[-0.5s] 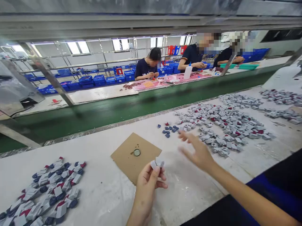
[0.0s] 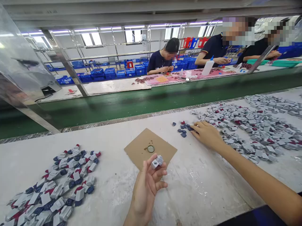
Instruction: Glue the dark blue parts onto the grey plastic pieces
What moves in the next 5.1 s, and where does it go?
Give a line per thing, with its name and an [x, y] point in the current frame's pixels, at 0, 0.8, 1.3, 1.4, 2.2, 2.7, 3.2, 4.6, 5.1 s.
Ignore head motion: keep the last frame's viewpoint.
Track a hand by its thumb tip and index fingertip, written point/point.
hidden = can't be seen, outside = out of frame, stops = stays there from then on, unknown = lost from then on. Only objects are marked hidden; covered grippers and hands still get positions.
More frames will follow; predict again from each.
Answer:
grey plastic piece: [157, 162] [149, 167] [136, 172] [134, 172] [138, 178] [138, 177] [140, 184] [119, 182] hidden
dark blue part: hidden [192, 127] [150, 145] [150, 149] [143, 167] [141, 168] [142, 174] [126, 189] hidden
left hand: [149, 161]/[154, 155] [148, 169]/[144, 163] [136, 175]/[132, 174] [135, 174]/[131, 173] [145, 178]/[137, 171] [143, 178]/[136, 170] [143, 180]/[138, 173] [121, 173]/[123, 182] unknown
right hand: [192, 131]/[191, 129] [192, 131]/[188, 131] [155, 145]/[148, 146] [154, 146]/[148, 148] [146, 168]/[143, 167] [149, 168]/[143, 172] [150, 173]/[142, 178] [187, 154]/[185, 138] [218, 148]/[216, 142]

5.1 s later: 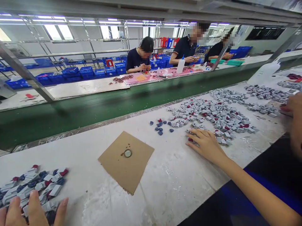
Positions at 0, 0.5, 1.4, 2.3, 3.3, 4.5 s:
grey plastic piece with red tip: [191, 139] [190, 144] [136, 176] [113, 190] [104, 194] [106, 196]
dark blue part: hidden hidden hidden [160, 125] [122, 152] [107, 184]
right hand: [188, 141]/[187, 136] [187, 145]/[186, 143] [168, 143]/[163, 140] [159, 128]/[157, 126] [126, 153]/[121, 152] [111, 182]/[104, 182]

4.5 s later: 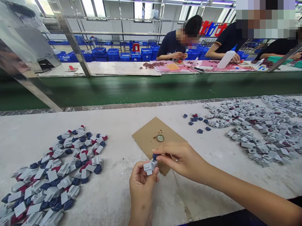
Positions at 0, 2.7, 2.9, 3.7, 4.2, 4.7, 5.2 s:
grey plastic piece with red tip: hidden [234, 141] [208, 157] [149, 164] [146, 164] [146, 165] [148, 166]
dark blue part: hidden hidden [230, 130] [202, 130] [181, 136] [169, 136] [159, 135]
right hand: [159, 156]/[151, 154] [235, 130]/[215, 130] [209, 161]/[202, 153] [201, 131]/[198, 130] [183, 138]/[179, 138] [174, 137]/[165, 135] [163, 137]/[157, 135]

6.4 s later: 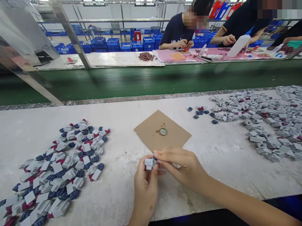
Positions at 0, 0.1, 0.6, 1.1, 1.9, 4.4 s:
grey plastic piece with red tip: [150, 163] [149, 163] [138, 167] [161, 174] [161, 176] hidden
dark blue part: [155, 159] [155, 159] [143, 176] [169, 181] [164, 185] [112, 161]
left hand: [157, 163]/[156, 159] [155, 164]/[154, 160] [144, 161]/[141, 172] [156, 168]/[157, 163] [156, 170]/[162, 176] [196, 164]/[189, 157]
right hand: [162, 159]/[153, 158] [166, 161]/[157, 153] [192, 171]/[184, 160] [169, 153]/[161, 167] [170, 143]/[155, 160] [226, 138]/[227, 131]

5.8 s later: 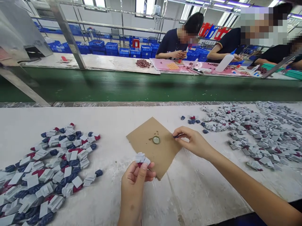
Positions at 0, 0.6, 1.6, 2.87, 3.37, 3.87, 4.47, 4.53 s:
grey plastic piece with red tip: [143, 159] [145, 160] [146, 164] [157, 174] [104, 176] stops
dark blue part: [176, 136] [155, 140] [151, 157] [166, 172] [105, 167] stops
grey plastic piece with red tip: hidden hidden hidden hidden [231, 140] [212, 142] [184, 167] [182, 164]
left hand: [147, 160]/[150, 164] [148, 161]/[148, 159] [152, 165]/[148, 160] [155, 180]/[159, 170] unknown
right hand: [178, 138]/[173, 137] [162, 140]/[150, 139] [156, 157]/[142, 156] [179, 141]/[161, 147] [230, 144]/[230, 139] [215, 141]/[215, 151] [187, 167]/[174, 154] [188, 165]/[174, 145]

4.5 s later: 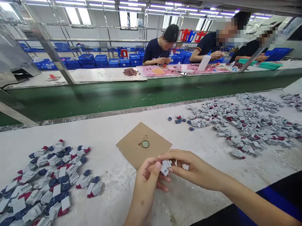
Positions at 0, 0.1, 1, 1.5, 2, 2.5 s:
grey plastic piece with red tip: [166, 167] [164, 165] [123, 171] [123, 172] [126, 173] [124, 175]
dark blue part: [192, 129] [192, 129] [155, 133] [141, 144] [128, 158] [120, 168]
left hand: [160, 159]/[163, 162] [161, 161]/[159, 160] [125, 174]/[125, 173] [124, 174]/[125, 174] [127, 176]/[126, 174] [128, 176]/[126, 175]
right hand: [168, 166]/[157, 156] [169, 165]/[157, 147] [156, 134]/[152, 130] [148, 145]/[143, 143] [139, 156]/[133, 153] [131, 167]/[132, 166]

